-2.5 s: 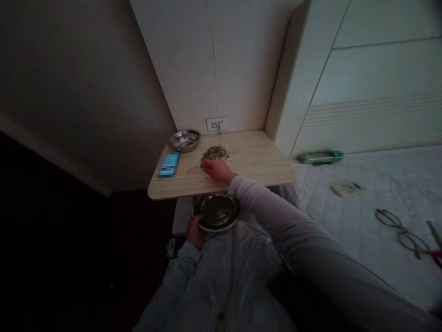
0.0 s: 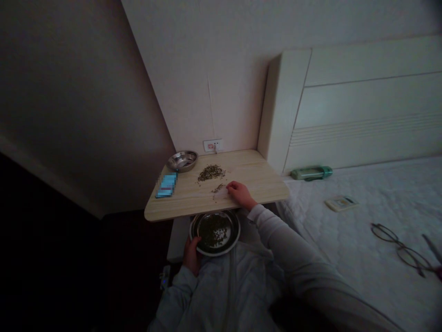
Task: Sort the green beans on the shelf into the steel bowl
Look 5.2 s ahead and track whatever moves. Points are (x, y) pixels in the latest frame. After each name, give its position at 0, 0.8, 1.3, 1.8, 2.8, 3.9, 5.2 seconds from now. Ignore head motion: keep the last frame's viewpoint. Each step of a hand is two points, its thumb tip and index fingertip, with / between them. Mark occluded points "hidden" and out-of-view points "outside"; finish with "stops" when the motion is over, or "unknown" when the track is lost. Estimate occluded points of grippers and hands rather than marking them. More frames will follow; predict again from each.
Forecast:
clear plastic protractor: (221, 194) (220, 195) (219, 199) (222, 193) (219, 196) (218, 200) (227, 183)
right hand: (225, 187)/(226, 187) (224, 189)/(225, 189) (222, 191)/(224, 194) (225, 187)/(226, 188) (228, 192)/(223, 191) (227, 196)/(222, 195) (231, 180)/(231, 179)

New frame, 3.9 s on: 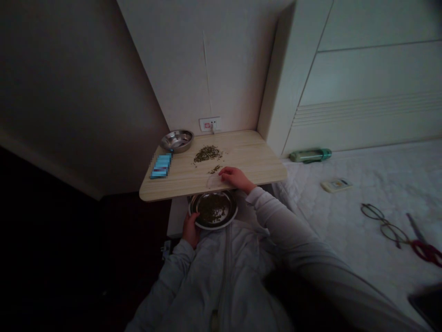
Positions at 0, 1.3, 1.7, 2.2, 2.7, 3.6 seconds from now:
clear plastic protractor: (214, 181) (223, 164) (221, 167) (219, 170) stops
right hand: (223, 177)/(218, 176) (228, 161)/(228, 160) (229, 165)/(225, 163) (228, 168)/(224, 166) (226, 171)/(223, 168) (223, 171)/(220, 169)

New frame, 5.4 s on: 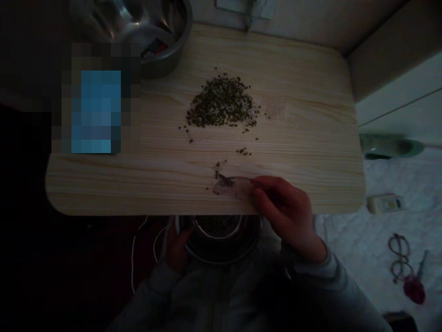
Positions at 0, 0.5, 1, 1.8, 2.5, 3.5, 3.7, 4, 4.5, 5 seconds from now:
clear plastic protractor: (235, 187) (239, 189) (237, 195) (233, 186) (227, 188) (204, 197) (203, 199) (207, 192) (243, 210) (220, 201)
left hand: (192, 225)/(192, 224) (191, 226)/(190, 217) (192, 223)/(192, 213) unknown
right hand: (255, 194)/(251, 183) (260, 196)/(256, 187) (257, 199)/(252, 191) (255, 196)/(248, 184) (249, 193)/(241, 184) (224, 199)/(215, 190) (222, 200)/(213, 192) (232, 198)/(223, 189) (271, 220)/(262, 215) (243, 215)/(233, 209)

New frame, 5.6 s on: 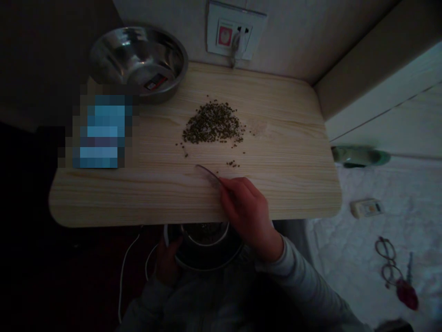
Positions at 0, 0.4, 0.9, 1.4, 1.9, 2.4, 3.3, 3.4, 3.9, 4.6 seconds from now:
clear plastic protractor: (211, 177) (246, 176) (252, 199) (249, 196) (244, 199) (234, 211) (245, 197) (246, 196) (248, 192) (245, 191)
left hand: (182, 245)/(180, 240) (182, 239)/(182, 241) (186, 235)/(185, 223) (185, 234)/(187, 222) (184, 234)/(185, 229) (187, 236)/(186, 234) (186, 237)/(185, 236) (187, 237)/(186, 232) (184, 235)/(186, 226) (186, 234)/(186, 225)
right hand: (223, 193)/(215, 184) (261, 190)/(259, 183) (272, 205)/(267, 200) (269, 202)/(264, 198) (264, 203)/(259, 199) (254, 214)/(248, 211) (262, 205)/(260, 202) (262, 205)/(261, 202) (264, 201)/(263, 197) (262, 199)/(259, 195)

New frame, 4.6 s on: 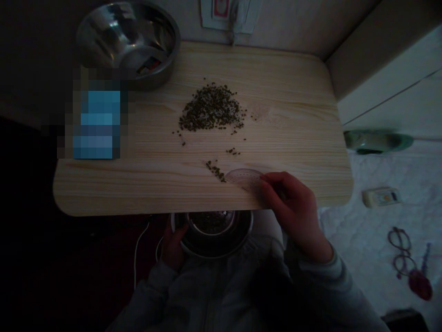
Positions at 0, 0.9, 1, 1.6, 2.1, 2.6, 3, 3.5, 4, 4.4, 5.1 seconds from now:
clear plastic protractor: (245, 180) (241, 183) (241, 183) (233, 187) (228, 197) (223, 206) (234, 192) (245, 178) (242, 181) (238, 185) (245, 175)
left hand: (187, 223)/(188, 215) (187, 223)/(188, 210) (187, 224)/(188, 215) (188, 222)/(189, 212) (188, 224)/(189, 218) (187, 226)/(188, 224) (188, 227)/(189, 221) (187, 223)/(188, 217) (187, 221)/(189, 212) (188, 225)/(188, 225) (187, 224)/(189, 220)
right hand: (264, 187)/(260, 183) (259, 189)/(256, 185) (259, 189)/(256, 185) (252, 193)/(247, 189) (247, 200)/(242, 197) (242, 206)/(237, 203) (255, 196)/(250, 193) (263, 185)/(260, 181) (260, 187)/(257, 183) (256, 192)/(253, 188) (263, 186)/(260, 181)

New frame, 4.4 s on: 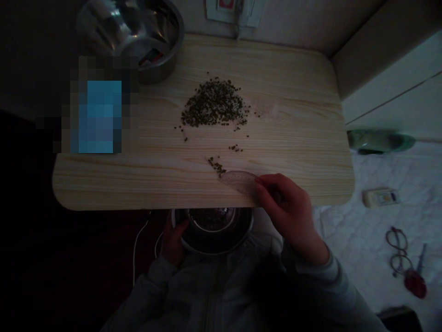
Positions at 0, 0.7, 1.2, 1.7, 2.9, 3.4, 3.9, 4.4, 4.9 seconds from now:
clear plastic protractor: (240, 182) (248, 172) (245, 173) (242, 182) (240, 189) (241, 187) (235, 197) (205, 200) (184, 197)
left hand: (188, 221)/(188, 221) (188, 220)/(189, 217) (189, 219)/(189, 209) (188, 220)/(188, 215) (189, 223)/(189, 221) (190, 224)/(188, 224) (188, 223)/(188, 221) (189, 218)/(192, 214) (187, 216)/(187, 204)
right hand: (259, 189)/(256, 185) (266, 184)/(263, 178) (262, 182)/(259, 178) (261, 187)/(257, 184) (257, 200)/(254, 197) (259, 200)/(256, 198) (259, 212)/(250, 205) (225, 219)/(213, 218) (205, 210)/(194, 204)

